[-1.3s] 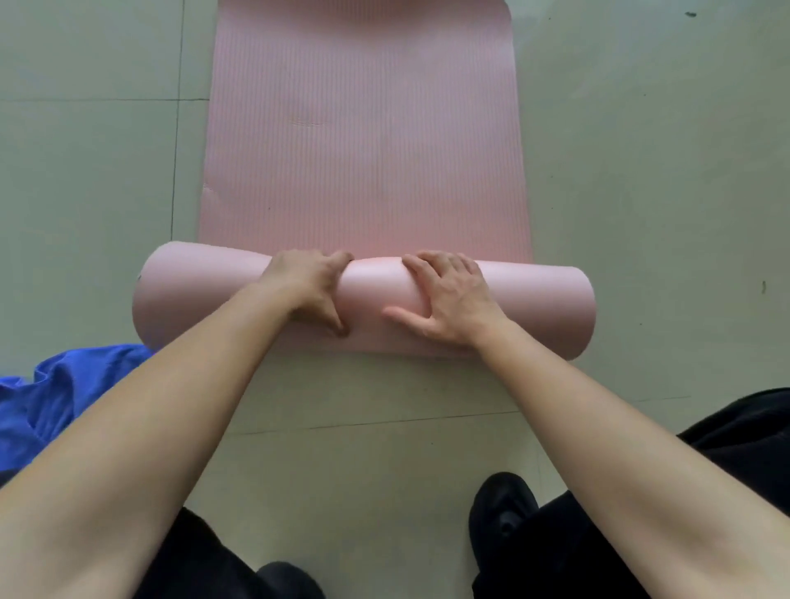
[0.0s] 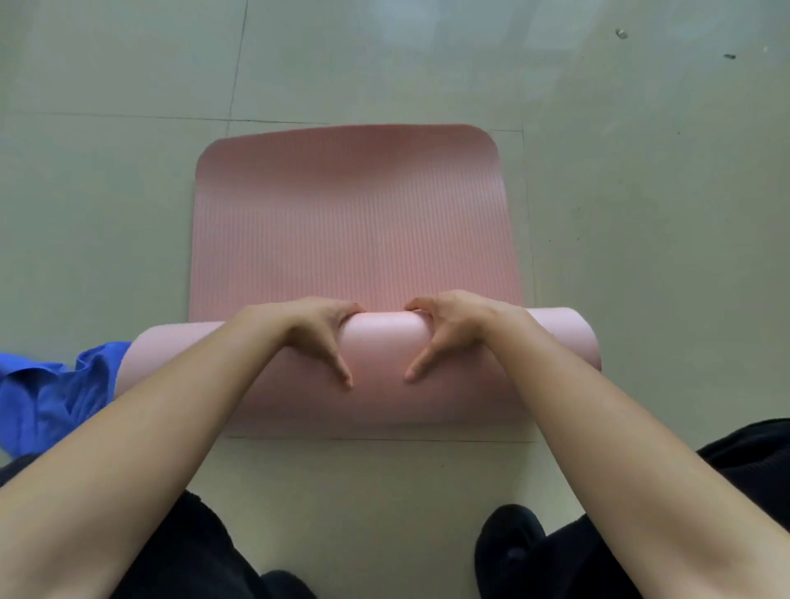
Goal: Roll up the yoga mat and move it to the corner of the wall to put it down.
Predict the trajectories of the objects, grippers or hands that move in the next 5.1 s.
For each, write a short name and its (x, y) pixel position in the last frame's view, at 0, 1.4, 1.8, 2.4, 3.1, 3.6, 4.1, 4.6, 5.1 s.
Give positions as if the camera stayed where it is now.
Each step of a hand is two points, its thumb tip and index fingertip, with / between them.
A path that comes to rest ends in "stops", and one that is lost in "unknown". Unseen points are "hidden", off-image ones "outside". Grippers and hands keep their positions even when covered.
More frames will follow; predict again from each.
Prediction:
pink yoga mat: (360, 333) (328, 281) (326, 279) (313, 284) (335, 265) outside outside outside outside
left hand: (350, 383)/(363, 320) (350, 346)/(329, 242) (332, 310)/(333, 255) (356, 319)/(332, 216) (328, 198)/(308, 190) unknown
right hand: (410, 375)/(408, 310) (387, 275)/(419, 227) (394, 322)/(401, 224) (379, 267)/(467, 203) (417, 197)/(452, 206) outside unknown

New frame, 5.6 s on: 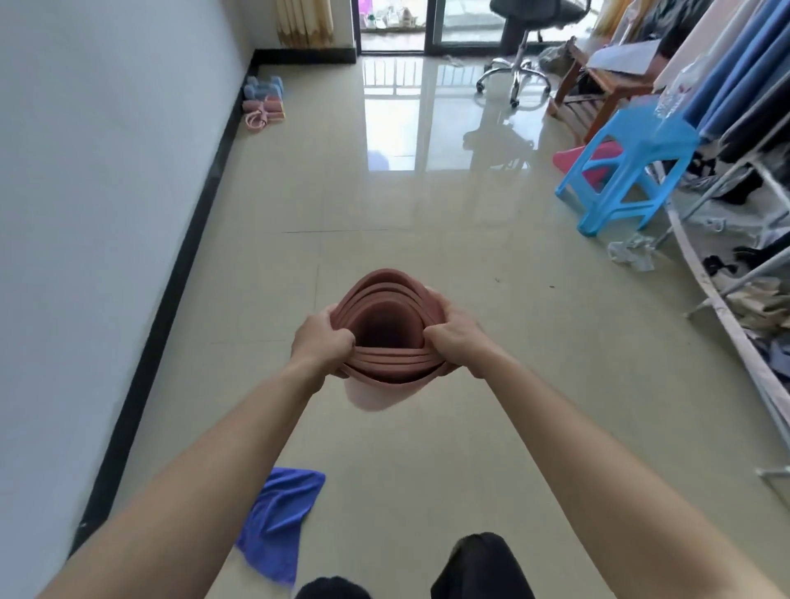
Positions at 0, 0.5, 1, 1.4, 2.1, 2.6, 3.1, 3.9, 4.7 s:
pink yoga mat: (388, 340) (387, 216) (455, 106) (408, 35) outside outside outside outside (251, 20)
left hand: (343, 349)/(358, 318) (291, 178)/(320, 129) (468, 25)/outside outside outside outside outside outside outside
right hand: (432, 340)/(418, 291) (454, 178)/(432, 93) (539, 29)/outside outside outside outside outside outside outside

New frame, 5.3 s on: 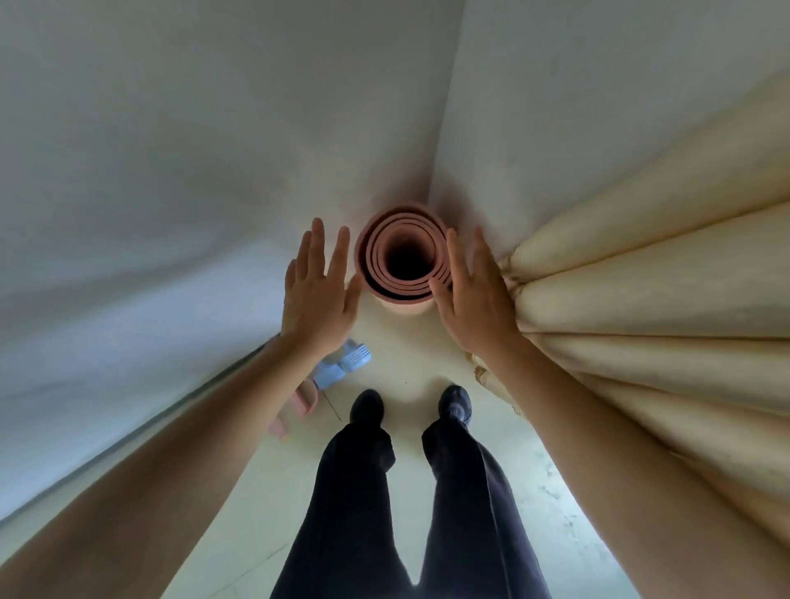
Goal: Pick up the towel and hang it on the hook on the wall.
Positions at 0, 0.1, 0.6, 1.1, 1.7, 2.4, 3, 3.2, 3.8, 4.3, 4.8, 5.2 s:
left hand: (357, 271)/(339, 227) (336, 273)/(313, 220) unknown
right hand: (436, 273)/(456, 228) (431, 275)/(450, 223) outside unknown

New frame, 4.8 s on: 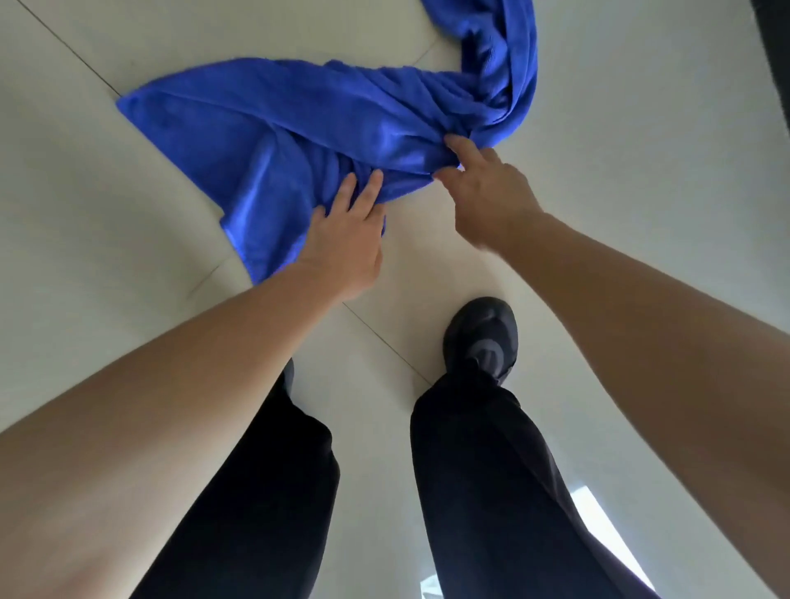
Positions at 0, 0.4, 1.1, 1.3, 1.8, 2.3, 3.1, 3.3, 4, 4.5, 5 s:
blue towel: (352, 124) (353, 178) hidden hidden hidden hidden hidden hidden outside outside outside
left hand: (376, 241)/(375, 204) (261, 233)/(248, 224) unknown
right hand: (473, 201)/(446, 170) (488, 206)/(494, 191) unknown

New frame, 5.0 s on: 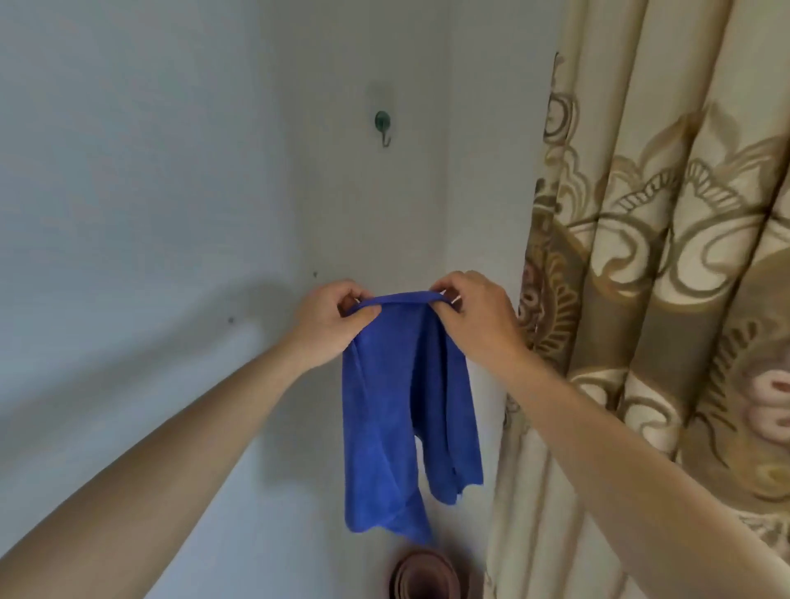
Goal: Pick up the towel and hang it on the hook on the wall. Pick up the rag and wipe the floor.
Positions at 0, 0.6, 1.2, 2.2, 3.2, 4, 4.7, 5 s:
blue towel: (405, 401) (397, 232) (393, 264) (405, 373) hidden hidden hidden hidden
left hand: (375, 309)/(374, 310) (341, 130)/(350, 131) (368, 201)/(373, 173) outside unknown
right hand: (437, 300)/(432, 294) (415, 118)/(422, 120) (411, 221)/(407, 188) (180, 548)/(180, 470) unknown

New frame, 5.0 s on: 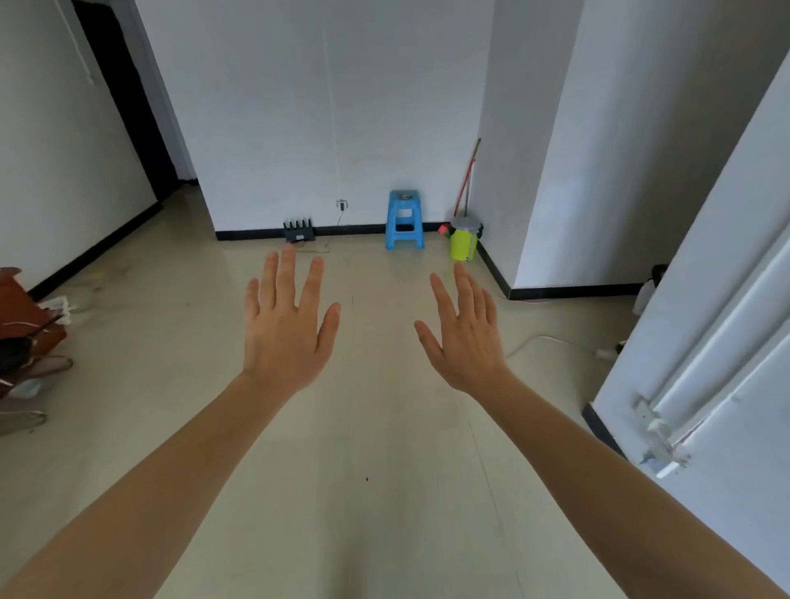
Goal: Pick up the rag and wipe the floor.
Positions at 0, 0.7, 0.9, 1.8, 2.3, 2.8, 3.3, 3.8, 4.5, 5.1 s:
brown folded rag: (405, 195) (405, 195) (405, 195) (405, 195) (405, 195) (405, 195) (405, 195) (403, 197) (436, 134) (435, 112)
left hand: (333, 304)/(313, 263) (357, 177)/(353, 161) (369, 158)/(365, 146) (381, 126)/(378, 119) (391, 129)/(387, 124) (388, 146)/(387, 147) (391, 185)/(392, 184) (388, 198)/(392, 197) (416, 127)/(417, 122) (429, 110)/(436, 103)
right hand: (421, 321)/(439, 278) (397, 192)/(407, 174) (403, 174)/(413, 159) (400, 137)/(406, 128) (411, 134)/(416, 126) (406, 149)/(411, 144) (406, 187)/(410, 186) (403, 196)/(404, 197) (433, 133)/(437, 134) (431, 114)/(434, 112)

